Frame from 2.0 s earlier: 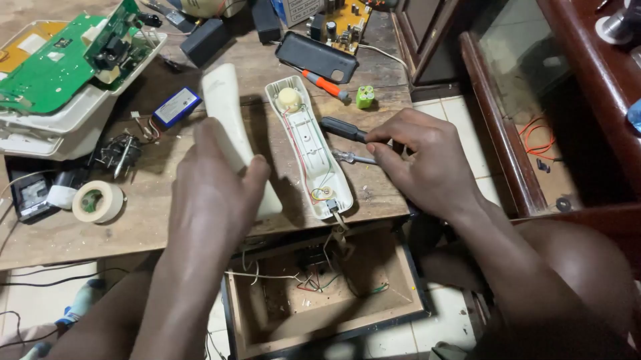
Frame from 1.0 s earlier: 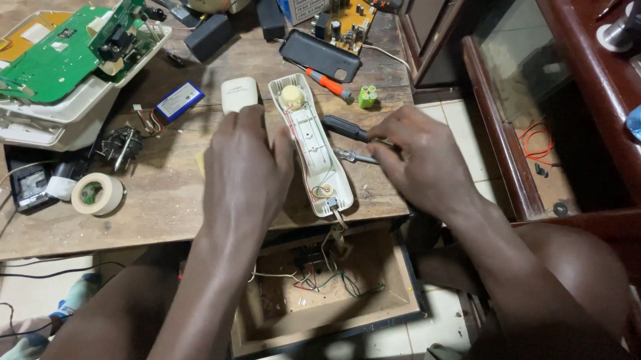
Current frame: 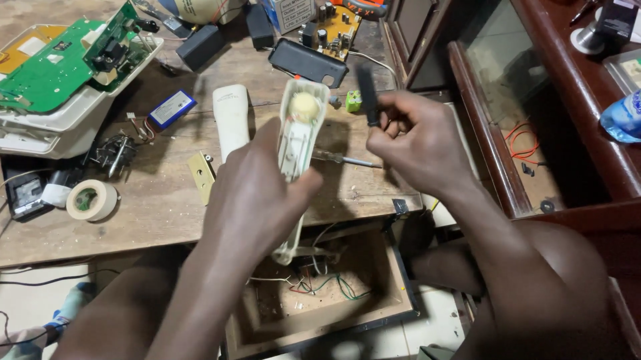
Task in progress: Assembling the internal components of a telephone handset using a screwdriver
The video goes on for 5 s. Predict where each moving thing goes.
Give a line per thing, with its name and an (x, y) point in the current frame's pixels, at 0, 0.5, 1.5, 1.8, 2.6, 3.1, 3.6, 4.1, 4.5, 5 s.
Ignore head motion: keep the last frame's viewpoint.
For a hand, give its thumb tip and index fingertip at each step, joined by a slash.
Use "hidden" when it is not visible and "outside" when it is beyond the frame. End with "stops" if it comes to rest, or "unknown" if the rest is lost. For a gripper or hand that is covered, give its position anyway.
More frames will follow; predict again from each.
open handset shell with speaker and wires: (294, 165) (294, 219) (286, 221) (288, 221) (284, 227) (277, 220) stops
black-handled screwdriver: (374, 118) (380, 138) (346, 191) (340, 196) (315, 211) (298, 199) (292, 201) (293, 209) (300, 199) (296, 212)
left hand: (309, 175)/(290, 145) (284, 248)/(299, 186) (287, 241)/(299, 193) (289, 240)/(301, 193) (263, 245)/(304, 202) (254, 240)/(292, 198) (256, 243)/(285, 213) (250, 241)/(285, 209) (253, 244)/(286, 189) (247, 247)/(285, 208)
right hand: (373, 134)/(360, 113) (362, 147)/(368, 135) (330, 207)/(334, 185) (325, 212)/(330, 189) (323, 226)/(288, 200) (282, 213)/(291, 187) (293, 201)/(282, 176) (296, 217)/(282, 199) (287, 202)/(285, 172) (298, 216)/(280, 204)

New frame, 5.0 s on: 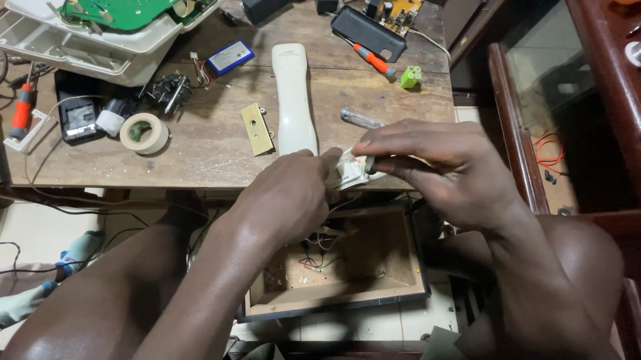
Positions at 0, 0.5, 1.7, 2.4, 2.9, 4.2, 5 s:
black-handled screwdriver: (374, 163) (380, 154) (384, 157) (382, 147) (388, 142) (387, 145) (395, 150)
left hand: (301, 199)/(335, 170) (337, 196)/(347, 171) (334, 195)/(345, 161) (339, 191)/(338, 170) (347, 190)/(348, 155) (349, 193)/(351, 166) (351, 195)/(352, 169)
right hand: (373, 168)/(359, 154) (369, 153)/(375, 120) (395, 158)/(383, 139) (386, 145)/(382, 114) (385, 145)/(386, 107) (393, 135)/(390, 105) (420, 148)/(392, 146)

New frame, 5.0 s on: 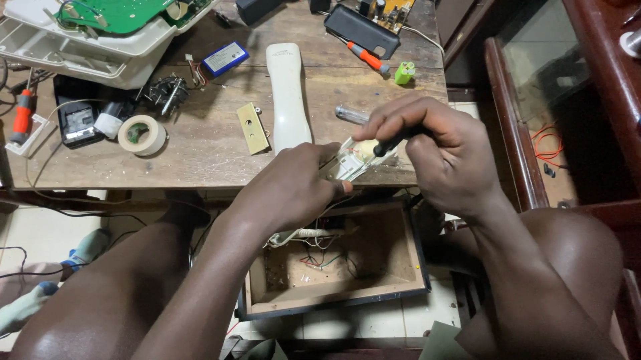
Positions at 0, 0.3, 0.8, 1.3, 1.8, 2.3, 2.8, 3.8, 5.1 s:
black-handled screwdriver: (387, 144) (384, 142) (380, 137) (377, 136) (379, 137) (386, 135) (392, 127) (399, 115) (378, 117)
left hand: (346, 190)/(347, 165) (346, 188)/(348, 165) (346, 188)/(344, 167) (346, 189)/(346, 164) (346, 189)/(344, 169) (344, 189)/(345, 165) (346, 190)/(340, 154) (346, 200)/(346, 152) (339, 196)/(341, 178)
right hand: (411, 141)/(383, 140) (395, 148)/(364, 129) (390, 121)/(377, 99) (383, 122)/(380, 102) (397, 123)/(382, 105) (389, 127)/(390, 98) (404, 112)/(412, 83) (406, 101)/(416, 80) (375, 118)/(367, 88)

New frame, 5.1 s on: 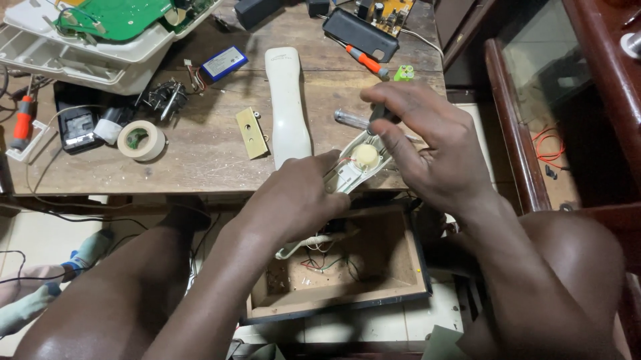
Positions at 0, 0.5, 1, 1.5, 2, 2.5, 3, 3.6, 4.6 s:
black-handled screwdriver: (377, 122) (366, 117) (368, 120) (362, 120) (377, 114) (372, 113) (374, 119) (377, 111) (367, 125)
right hand: (374, 124)/(366, 93) (356, 111)/(347, 93) (356, 131)/(358, 103) (355, 114)/(346, 101) (364, 105)/(373, 81) (353, 124)/(358, 91) (371, 118)/(360, 96) (361, 100)/(377, 84) (376, 130)/(358, 124)

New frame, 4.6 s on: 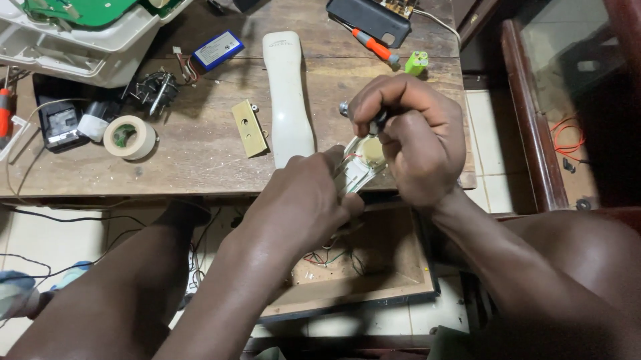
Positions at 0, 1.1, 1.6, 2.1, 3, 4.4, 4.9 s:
open handset shell with speaker and wires: (346, 182) (343, 183) (343, 181) (342, 182) (344, 184) (343, 181) (336, 171)
black-handled screwdriver: (377, 122) (354, 111) (365, 110) (367, 99) (381, 103) (384, 120) (385, 113)
left hand: (353, 205)/(337, 188) (346, 202)/(339, 178) (345, 204)/(335, 177) (345, 203)/(335, 174) (346, 206)/(337, 184) (343, 206)/(333, 185) (332, 201)/(327, 183)
right hand: (387, 128)/(366, 120) (335, 75)/(333, 124) (399, 21)/(398, 108) (359, 29)/(379, 60) (371, 46)/(376, 70) (364, 126)/(393, 108) (345, 111)/(400, 94)

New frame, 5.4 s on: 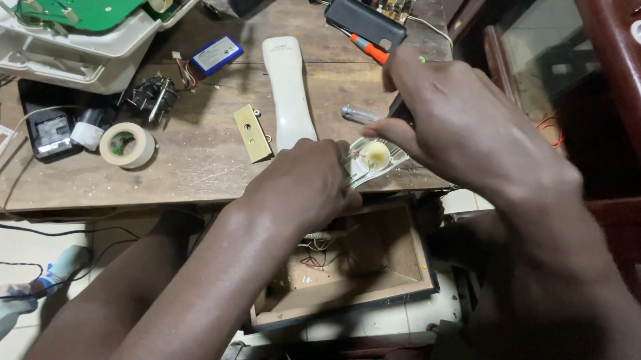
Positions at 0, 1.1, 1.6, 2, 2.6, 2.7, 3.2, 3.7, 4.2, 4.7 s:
black-handled screwdriver: (396, 108) (393, 117) (394, 118) (396, 115) (405, 106) (411, 100) (421, 83) (387, 151) (380, 158) (389, 147)
left hand: (347, 205)/(341, 179) (356, 196)/(333, 188) (349, 200)/(343, 166) (350, 201)/(347, 161) (353, 201)/(342, 167) (352, 200)/(343, 164) (346, 198)/(341, 172) (347, 202)/(338, 172) (342, 200)/(334, 173) (350, 191)/(341, 164)
right hand: (366, 137)/(400, 88) (403, 129)/(382, 115) (381, 143)/(392, 109) (375, 145)/(390, 105) (408, 122)/(396, 95) (412, 114)/(404, 88) (402, 95)/(419, 75) (410, 162)/(374, 146) (395, 169)/(369, 157) (400, 156)/(371, 135)

